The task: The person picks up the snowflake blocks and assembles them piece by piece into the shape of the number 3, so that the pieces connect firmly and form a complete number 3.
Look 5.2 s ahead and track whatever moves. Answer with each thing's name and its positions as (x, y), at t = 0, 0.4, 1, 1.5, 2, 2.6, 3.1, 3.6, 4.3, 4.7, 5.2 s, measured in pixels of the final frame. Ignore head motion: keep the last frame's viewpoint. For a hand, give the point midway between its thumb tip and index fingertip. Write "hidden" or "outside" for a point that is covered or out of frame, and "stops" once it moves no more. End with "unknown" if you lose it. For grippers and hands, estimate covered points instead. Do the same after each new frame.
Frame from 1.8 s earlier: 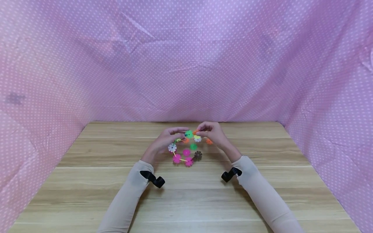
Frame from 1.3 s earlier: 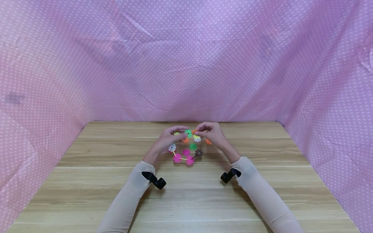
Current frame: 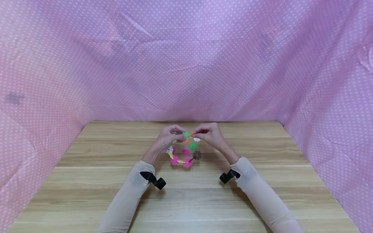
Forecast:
orange snowflake block: (208, 141) (208, 141) (208, 141) (208, 141) (208, 141) (208, 141) (208, 141) (209, 142) (199, 131) (196, 131) (196, 132)
right hand: (191, 136) (190, 135) (191, 134) (191, 137) (191, 134) (201, 137) (208, 141) (208, 144) (198, 130) (195, 130) (194, 132)

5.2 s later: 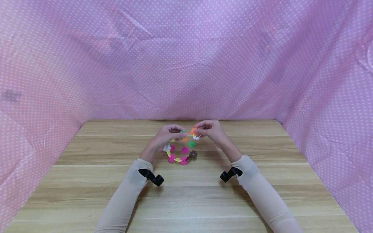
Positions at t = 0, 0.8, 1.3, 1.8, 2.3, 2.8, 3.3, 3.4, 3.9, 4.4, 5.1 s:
multicolored snowflake block assembly: (167, 148) (168, 151) (166, 151) (166, 150) (166, 149) (165, 150) (166, 150) (168, 149) (168, 150) (167, 133) (164, 129)
orange snowflake block: (189, 134) (189, 133) (188, 135) (188, 134) (187, 133) (187, 136) (189, 137) (189, 137) (191, 137) (190, 137) (186, 143)
orange snowflake block: (195, 131) (194, 131) (194, 133) (194, 133) (192, 132) (193, 137) (196, 138) (197, 138) (196, 140) (196, 140) (188, 149)
left hand: (184, 133) (187, 134) (187, 136) (186, 135) (186, 133) (186, 138) (188, 137) (187, 133) (176, 134) (181, 141) (178, 140)
right hand: (193, 130) (193, 129) (194, 132) (194, 132) (192, 131) (193, 135) (194, 137) (196, 137) (195, 139) (194, 139) (190, 147)

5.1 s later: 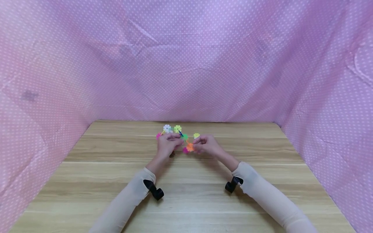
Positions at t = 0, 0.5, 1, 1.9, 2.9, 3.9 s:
multicolored snowflake block assembly: (167, 129) (175, 121) (181, 118) (179, 119) (181, 118) (183, 118)
green snowflake block: (193, 145) (193, 145) (193, 145) (193, 146) (196, 135) (192, 132)
right hand: (192, 147) (196, 143) (192, 145) (192, 148) (195, 134) (191, 132)

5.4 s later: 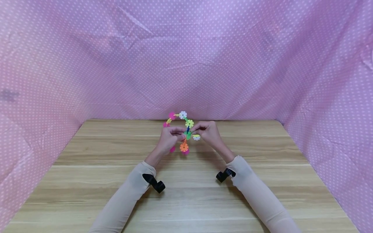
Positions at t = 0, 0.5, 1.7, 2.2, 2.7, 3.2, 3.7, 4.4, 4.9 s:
multicolored snowflake block assembly: (183, 115) (182, 113) (178, 113) (177, 112) (173, 112) (174, 113) (178, 114) (180, 114) (181, 114)
pink snowflake block: (186, 152) (186, 152) (186, 152) (186, 153) (190, 152) (194, 136) (195, 128) stops
right hand: (190, 132) (189, 132) (183, 153) (184, 155) (187, 153) (192, 135) (194, 126) (193, 128) (192, 129)

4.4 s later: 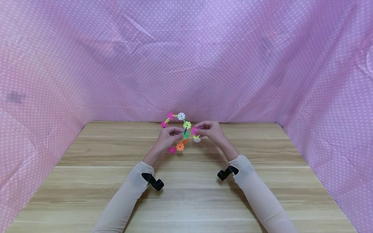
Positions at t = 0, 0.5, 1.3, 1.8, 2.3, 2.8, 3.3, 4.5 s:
multicolored snowflake block assembly: (181, 116) (182, 116) (183, 116) (181, 115) (181, 115) (179, 119) (172, 138) (166, 148)
orange snowflake block: (182, 141) (182, 141) (182, 141) (181, 141) (182, 141) (184, 143) (187, 156) (188, 156)
orange snowflake block: (180, 147) (179, 147) (178, 147) (178, 147) (179, 147) (183, 148) (189, 162) (192, 160)
green snowflake block: (189, 133) (190, 134) (189, 134) (189, 133) (189, 134) (190, 134) (188, 145) (185, 146)
pink snowflake block: (195, 131) (195, 131) (195, 132) (193, 132) (193, 132) (194, 131) (190, 139) (186, 139)
right hand: (194, 130) (193, 131) (193, 131) (192, 130) (192, 129) (193, 129) (188, 138) (196, 134)

